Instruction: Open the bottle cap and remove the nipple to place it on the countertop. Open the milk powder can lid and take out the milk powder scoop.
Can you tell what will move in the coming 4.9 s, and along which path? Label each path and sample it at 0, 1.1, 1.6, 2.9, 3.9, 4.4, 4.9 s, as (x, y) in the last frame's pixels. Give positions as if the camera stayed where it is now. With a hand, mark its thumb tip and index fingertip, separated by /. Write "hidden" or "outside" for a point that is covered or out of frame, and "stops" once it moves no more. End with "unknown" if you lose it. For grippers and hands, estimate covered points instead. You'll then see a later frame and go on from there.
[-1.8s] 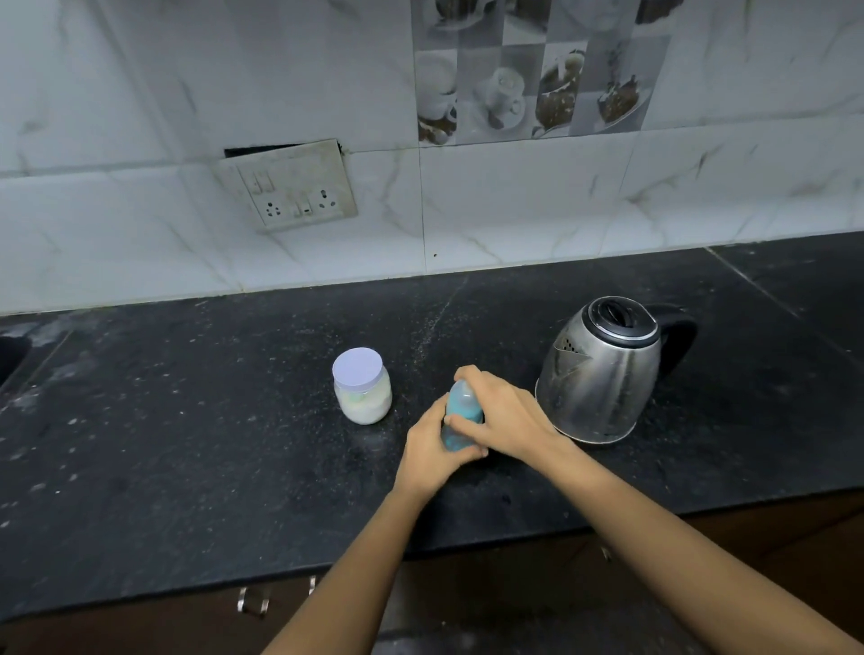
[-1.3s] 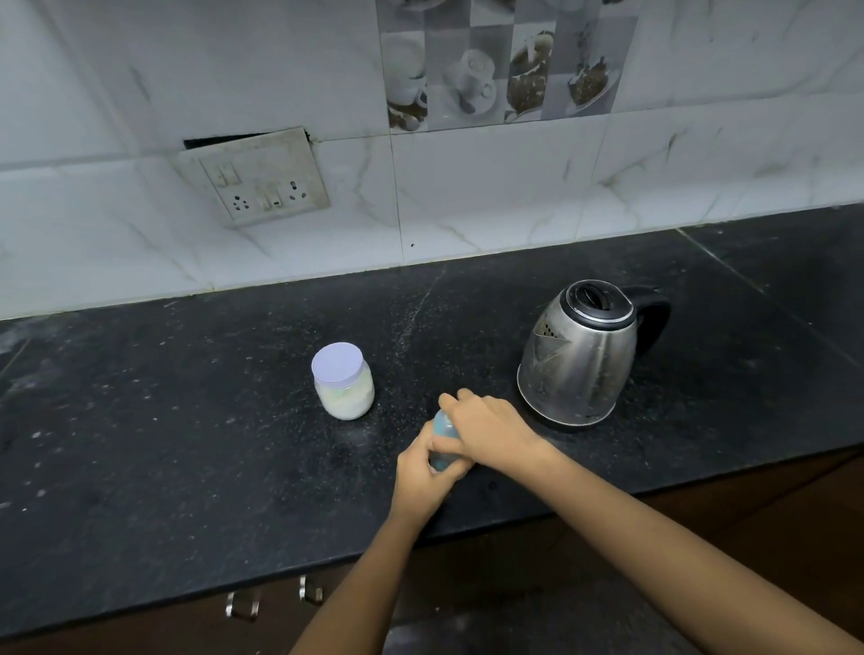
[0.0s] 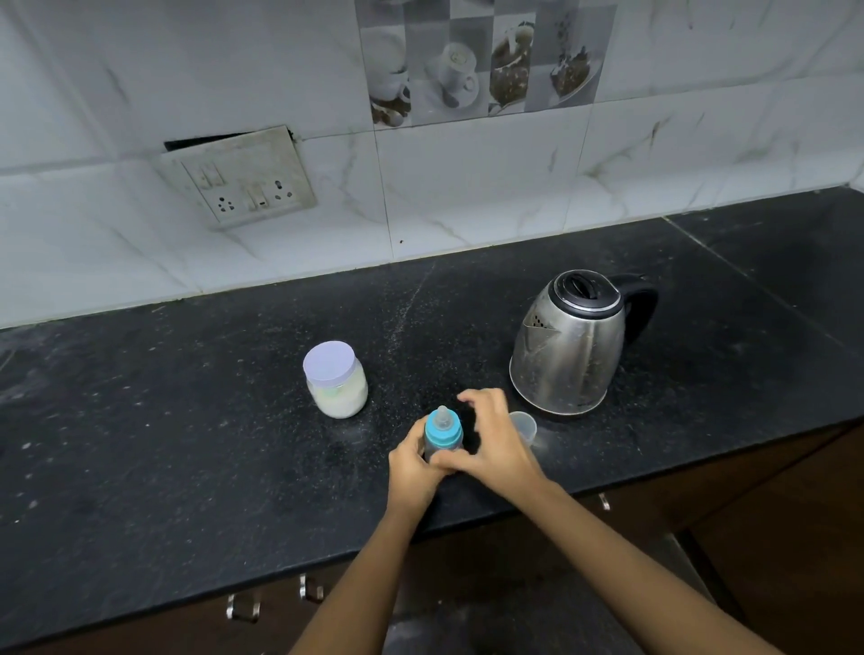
clear baby bottle: (443, 450) (444, 443) (446, 448) (394, 460) stops
bottle nipple with teal ring: (443, 424) (471, 372) (527, 420) stops
milk powder jar: (337, 389) (337, 389) (337, 389) (312, 422) (286, 479) (298, 471) (309, 464)
lavender jar lid: (329, 361) (329, 361) (329, 361) (303, 388) (286, 456) (289, 462) (287, 407)
left hand: (463, 455)/(445, 416) (465, 461)/(446, 422) (467, 464)/(446, 427) (329, 452)/(280, 428) (343, 486)/(299, 434) unknown
right hand: (431, 459)/(458, 397) (468, 406)/(471, 362) (530, 439)/(512, 405) (308, 420)/(311, 373) (277, 481)/(291, 424) (324, 470)/(296, 454) (308, 427)/(271, 395)

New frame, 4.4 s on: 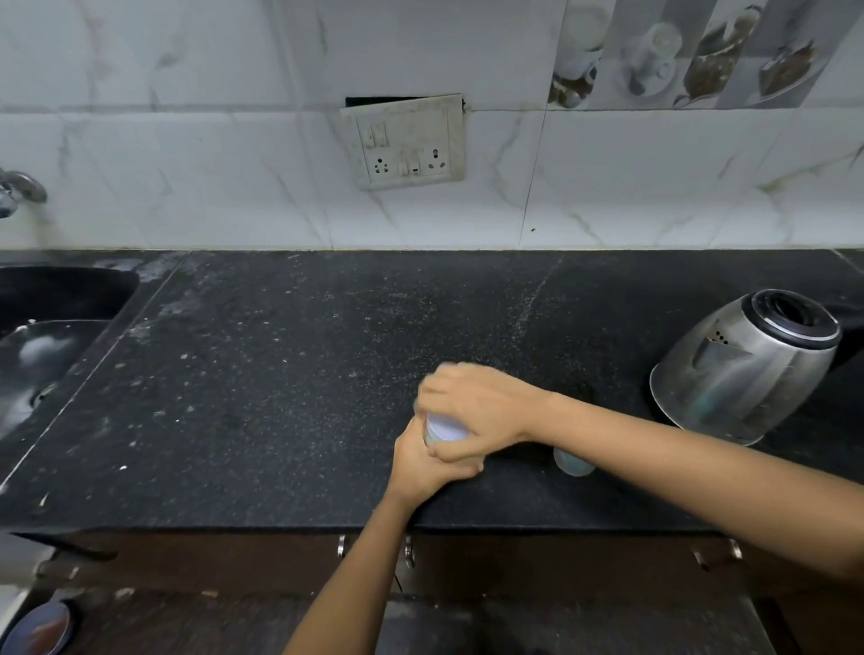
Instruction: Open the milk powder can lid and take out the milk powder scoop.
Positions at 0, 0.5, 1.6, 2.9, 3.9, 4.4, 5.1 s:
lavender jar lid: (447, 425) (465, 371) (491, 391) stops
light teal measuring scoop: hidden (459, 434) (463, 444) hidden hidden (440, 421) (469, 421)
right hand: (471, 441)/(445, 419) (469, 396)/(443, 357) (483, 427)/(477, 406) (462, 428)/(462, 434) (467, 414)/(460, 423) (445, 413)/(437, 419) (489, 409)/(492, 419)

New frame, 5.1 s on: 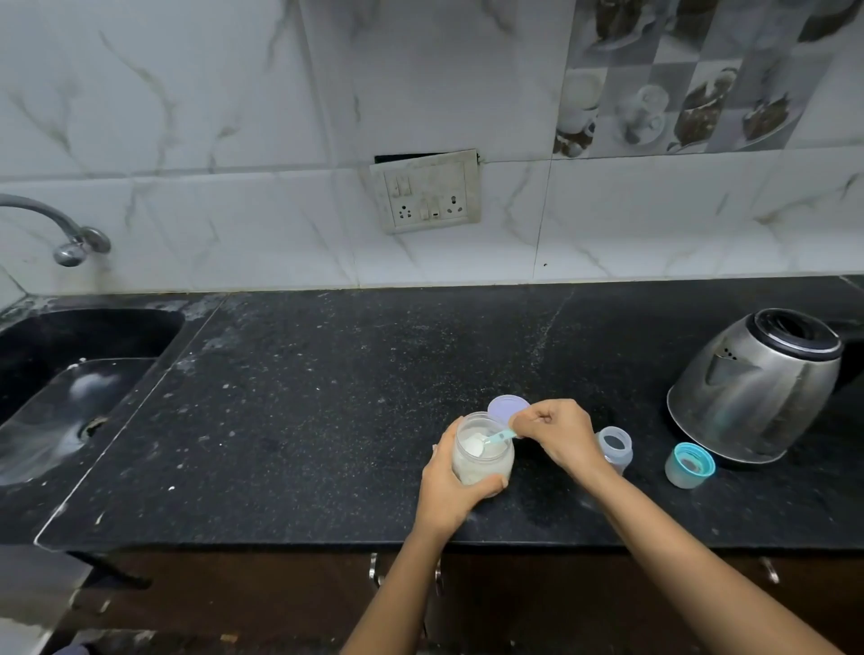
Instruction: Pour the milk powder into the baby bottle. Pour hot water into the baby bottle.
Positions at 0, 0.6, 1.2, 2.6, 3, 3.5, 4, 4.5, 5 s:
clear baby bottle: (613, 451) (613, 451) (612, 456) (619, 454) (628, 457) (628, 457) (644, 456) (660, 413) (632, 407)
light teal measuring scoop: (494, 439) (595, 398) (642, 429) (628, 397) (491, 438) (488, 449) stops
steel electric kettle: (759, 385) (759, 385) (759, 385) (759, 385) (759, 385) (759, 385) (759, 385) (759, 384) (725, 377)
left hand: (503, 483)/(471, 420) (560, 455)/(500, 368) (636, 481)/(598, 423) (632, 485)/(609, 439) (595, 510)/(558, 461) (613, 505)/(574, 453) (634, 482)/(609, 441) (645, 437)/(625, 404) (624, 431)/(593, 395)
right hand: (514, 425)/(516, 434) (636, 390)/(631, 392) (682, 419)/(680, 417) (674, 390)/(673, 384) (525, 416)/(517, 420) (632, 382)/(629, 381) outside (842, 304)/(857, 340) (740, 287)/(746, 307)

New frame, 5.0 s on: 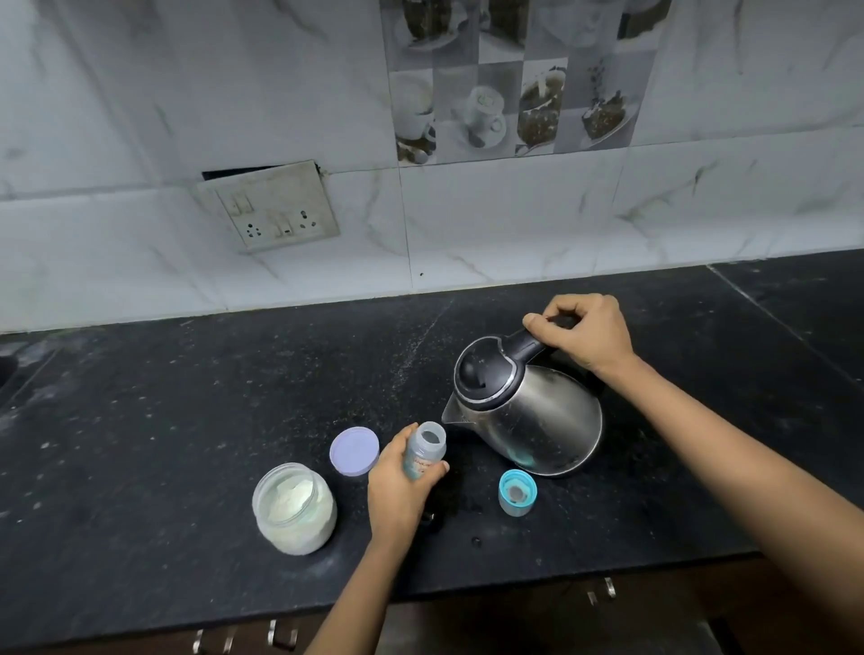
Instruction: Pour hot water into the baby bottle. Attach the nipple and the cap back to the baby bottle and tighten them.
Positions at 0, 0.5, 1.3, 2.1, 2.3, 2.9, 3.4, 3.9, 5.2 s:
clear baby bottle: (425, 451) (417, 456) (424, 455) (425, 451) (425, 450) (426, 450) (432, 449) (436, 451) (432, 471)
steel electric kettle: (528, 406) (518, 412) (537, 406) (539, 396) (540, 396) (539, 397) (533, 402) (531, 400) (566, 397)
left hand: (447, 467)/(420, 429) (441, 474)/(412, 434) (445, 474)/(416, 433) (440, 471)/(417, 426) (440, 470)/(417, 426) (447, 468)/(419, 427) (455, 466)/(433, 431) (457, 464)/(433, 431) (457, 505)/(418, 474)
right hand: (527, 313)/(543, 331) (489, 324)/(521, 336) (504, 314)/(538, 326) (501, 307)/(538, 318) (503, 306)/(540, 318) (505, 306)/(542, 319) (507, 310)/(537, 324) (544, 299)/(561, 328) (512, 500)/(540, 454)

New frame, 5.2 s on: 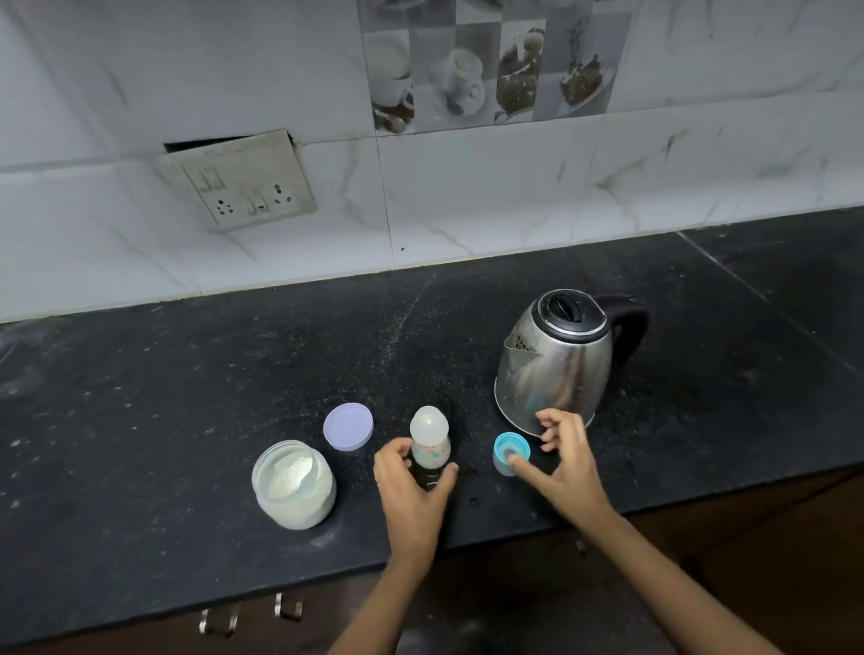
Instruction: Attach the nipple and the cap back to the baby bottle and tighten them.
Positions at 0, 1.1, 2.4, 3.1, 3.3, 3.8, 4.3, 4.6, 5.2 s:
clear bottle cap: (508, 462) (501, 459) (483, 462) (483, 462) (483, 462) (483, 462) (483, 462) (483, 462) (432, 398)
bottle nipple with teal ring: (510, 448) (516, 423) (428, 426) (426, 416) (428, 417) (427, 414) (428, 417) (436, 416) (435, 417)
left hand: (456, 469)/(417, 442) (520, 479)/(502, 443) (441, 456)/(431, 422) (440, 457)/(428, 417) (434, 453)/(428, 417) (439, 459)/(424, 418) (419, 435)/(429, 429) (441, 465)/(425, 420) (437, 465)/(421, 419)
right hand: (509, 459)/(533, 415) (512, 441)/(516, 433) (437, 432)/(413, 433) (428, 444)/(413, 410) (412, 431)/(427, 405) (425, 440)/(410, 410) (410, 424)/(436, 405) (444, 473)/(511, 430) (440, 401)/(415, 376)

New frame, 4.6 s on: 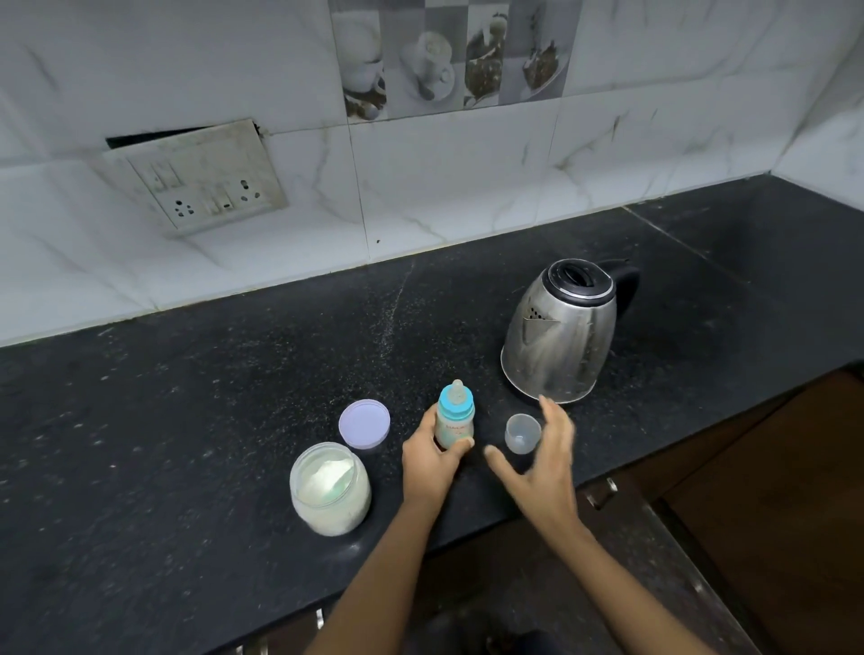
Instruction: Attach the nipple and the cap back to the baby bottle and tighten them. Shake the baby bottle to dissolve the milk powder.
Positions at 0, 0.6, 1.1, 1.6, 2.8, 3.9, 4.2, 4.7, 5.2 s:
clear baby bottle: (454, 428) (455, 429) (452, 432) (452, 433) (488, 348) (502, 373) (488, 369) (497, 388) (493, 385)
clear bottle cap: (522, 434) (468, 376) (452, 401) (449, 396) (459, 298) (470, 317) (462, 321) (471, 328) (471, 334)
bottle nipple with teal ring: (456, 398) (455, 400) (452, 409) (447, 405) (463, 310) (476, 331) (466, 330) (476, 341) (474, 344)
left hand: (471, 444)/(445, 404) (466, 445)/(440, 404) (470, 442)/(447, 405) (470, 438)/(444, 416) (418, 454)/(408, 419) (420, 455)/(413, 428) (419, 455)/(412, 427) (423, 445)/(410, 427) (422, 446)/(410, 428)
right hand: (485, 449)/(540, 398) (474, 378)/(444, 358) (455, 420)/(440, 396) (420, 405)/(456, 377) (476, 305)/(440, 320) (477, 321)/(443, 339) (471, 321)/(436, 337) (476, 336)/(442, 349) (487, 339)/(448, 349)

